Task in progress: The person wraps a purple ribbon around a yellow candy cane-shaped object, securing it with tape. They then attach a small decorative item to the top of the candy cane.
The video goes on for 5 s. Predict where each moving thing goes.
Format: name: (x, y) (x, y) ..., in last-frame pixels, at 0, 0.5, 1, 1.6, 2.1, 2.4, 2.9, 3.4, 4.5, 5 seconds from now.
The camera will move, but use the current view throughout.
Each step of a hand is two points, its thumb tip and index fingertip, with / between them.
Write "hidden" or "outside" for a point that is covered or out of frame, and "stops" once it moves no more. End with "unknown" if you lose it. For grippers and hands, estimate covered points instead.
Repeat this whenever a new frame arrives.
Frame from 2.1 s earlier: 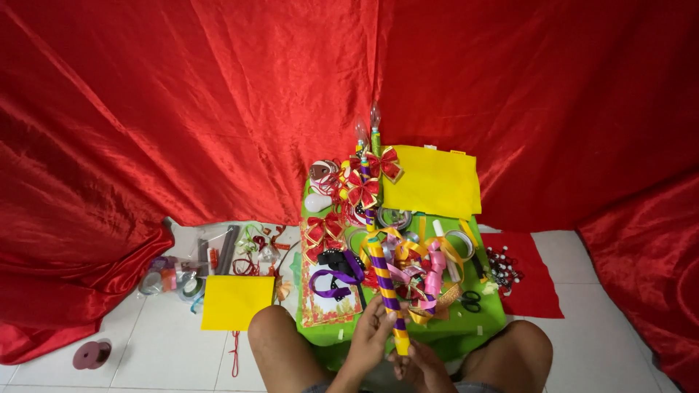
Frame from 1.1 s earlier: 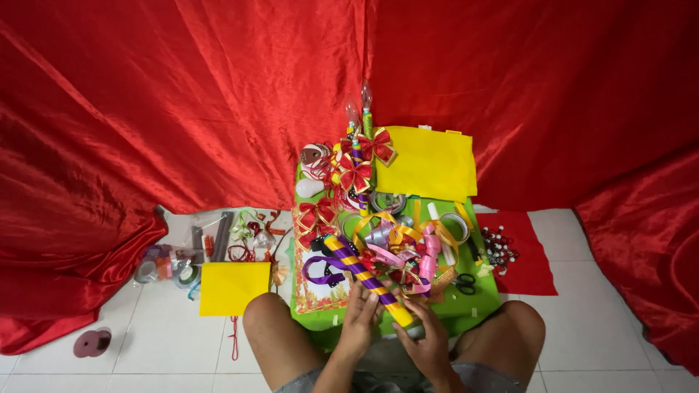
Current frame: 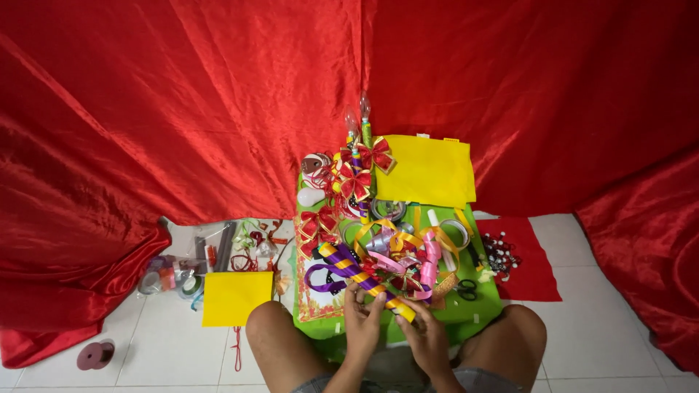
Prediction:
yellow stick with purple spiral ribbon: (367, 283) (366, 283) (366, 282) (373, 287) (383, 294) (381, 306) (380, 305) (372, 298) stops
left hand: (381, 297)/(367, 281) (383, 307)/(365, 282) (386, 310)/(369, 285) (382, 314)/(372, 285) (358, 292)/(355, 270) (344, 280)/(351, 268) (338, 281)/(347, 275) (326, 279)/(337, 280) (370, 305)/(362, 286) (366, 303)/(362, 280)
right hand: (398, 323)/(402, 301) (398, 318)/(395, 303) (396, 314)/(390, 305) (403, 319)/(392, 309) (413, 330)/(400, 319) (424, 328)/(413, 321) (430, 318)/(415, 319) (420, 309)/(407, 300) (400, 336)/(379, 335) (395, 337)/(380, 333)

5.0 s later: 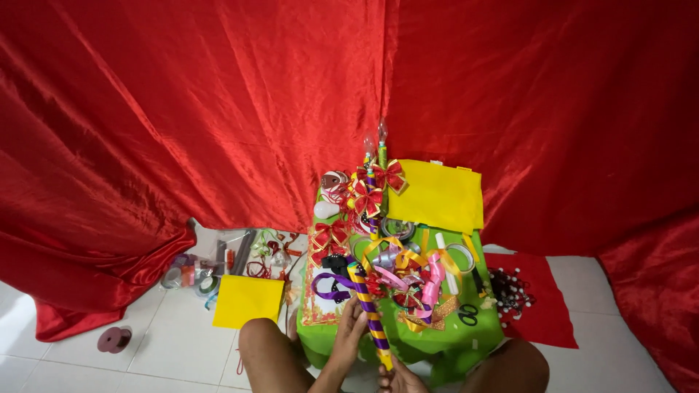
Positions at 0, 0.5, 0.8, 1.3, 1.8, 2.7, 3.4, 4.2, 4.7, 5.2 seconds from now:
yellow stick with purple spiral ribbon: (371, 317) (363, 317) (365, 312) (365, 307) (366, 304) (305, 253) (337, 286) (333, 302) stops
left hand: (367, 314)/(365, 294) (359, 313)/(359, 294) (361, 307)/(362, 291) (363, 293)/(368, 281) (365, 291)/(370, 282) (319, 245)/(312, 245) (351, 279)/(351, 279) (343, 297)/(343, 294) stops
right hand: (394, 358)/(380, 353) (390, 360)/(373, 354) (388, 354)/(374, 351) (389, 351)/(375, 351) (392, 343)/(378, 340) (384, 337)/(372, 332) (412, 296)/(408, 292) (394, 232)/(403, 230) (392, 236)/(401, 229) (400, 237)/(407, 215)

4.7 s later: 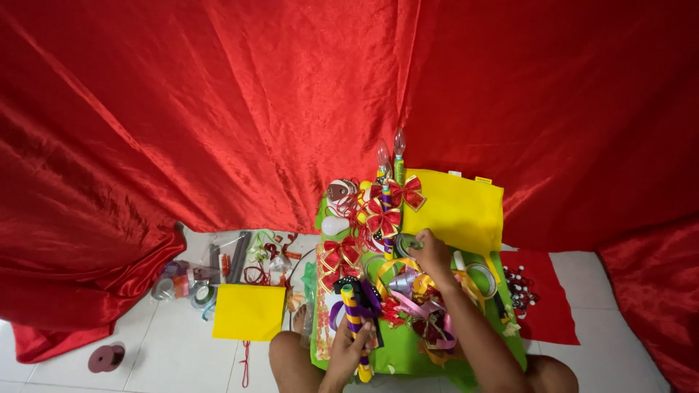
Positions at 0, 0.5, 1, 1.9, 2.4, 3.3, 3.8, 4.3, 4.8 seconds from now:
yellow stick with purple spiral ribbon: (356, 332) (353, 335) (397, 368) (407, 370) (407, 372) (406, 372) (405, 370) (405, 368) (398, 355)
clear flame-shaped light bulb: (417, 245) (430, 247) (449, 314) (447, 313) (448, 316) (448, 314) (445, 315) (446, 317) (452, 317)
left hand: (368, 325)/(367, 319) (364, 329)/(365, 322) (403, 374)/(406, 366) (410, 377)/(415, 365) (412, 379)/(415, 372) (411, 378)/(415, 368) (411, 377)/(415, 370) (409, 375)/(413, 366) (404, 363)/(402, 342)
right hand: (409, 249)/(419, 240) (425, 258)/(433, 232) (457, 316)/(454, 293) (454, 322)/(455, 286) (452, 318)/(456, 287) (453, 314)/(450, 293) (457, 315)/(450, 286) (451, 315)/(448, 289) (461, 312)/(455, 293)

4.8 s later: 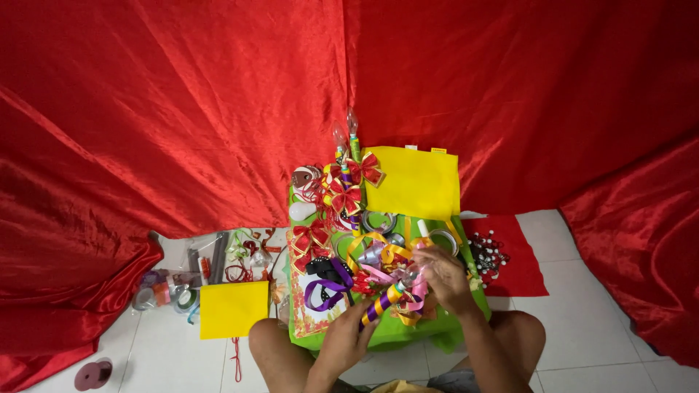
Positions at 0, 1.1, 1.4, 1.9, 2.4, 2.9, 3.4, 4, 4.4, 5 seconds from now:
yellow stick with purple spiral ribbon: (369, 318) (340, 297) (338, 297) (341, 278) (335, 271) (327, 274) (326, 277) (328, 276) (328, 279) (324, 281)
clear flame-shaped light bulb: (414, 275) (423, 288) (422, 292) (419, 297) (408, 298) (399, 304) (404, 307) (408, 309) (408, 307) (405, 294)
left hand: (375, 324)/(373, 306) (348, 301)/(352, 283) (349, 299)/(352, 284) (345, 284)/(358, 269) (367, 296)/(358, 273) (378, 304)/(354, 272) (380, 304)/(349, 266) (380, 307)/(353, 269) (366, 297)/(358, 278) (364, 296)/(352, 276)
right hand: (422, 269)/(414, 252) (421, 299)/(415, 274) (419, 302)/(410, 282) (408, 304)/(400, 290) (397, 305)/(395, 290) (385, 313)/(386, 293) (391, 314)/(396, 294) (393, 317)/(395, 295) (394, 317)/(396, 294) (400, 307)/(403, 269)

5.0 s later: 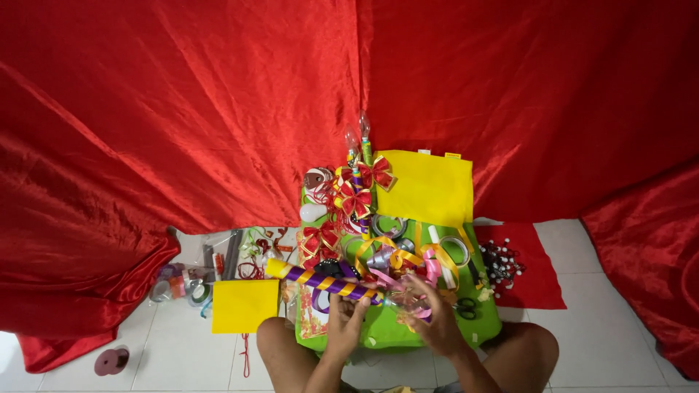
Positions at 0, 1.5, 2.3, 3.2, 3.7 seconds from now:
yellow stick with purple spiral ribbon: (330, 284) (385, 313) (380, 319) (379, 317) (372, 319)
clear flame-shaped light bulb: (411, 300) (361, 251) (345, 256) stops
left hand: (369, 301)/(357, 280) (375, 293)/(370, 274) (361, 285)/(365, 280) (354, 286)/(359, 275) (354, 291)/(353, 278)
right hand: (405, 314)/(410, 276) (386, 332)/(389, 310) (382, 342)/(378, 324) (387, 342)/(382, 320) (376, 340)/(376, 318)

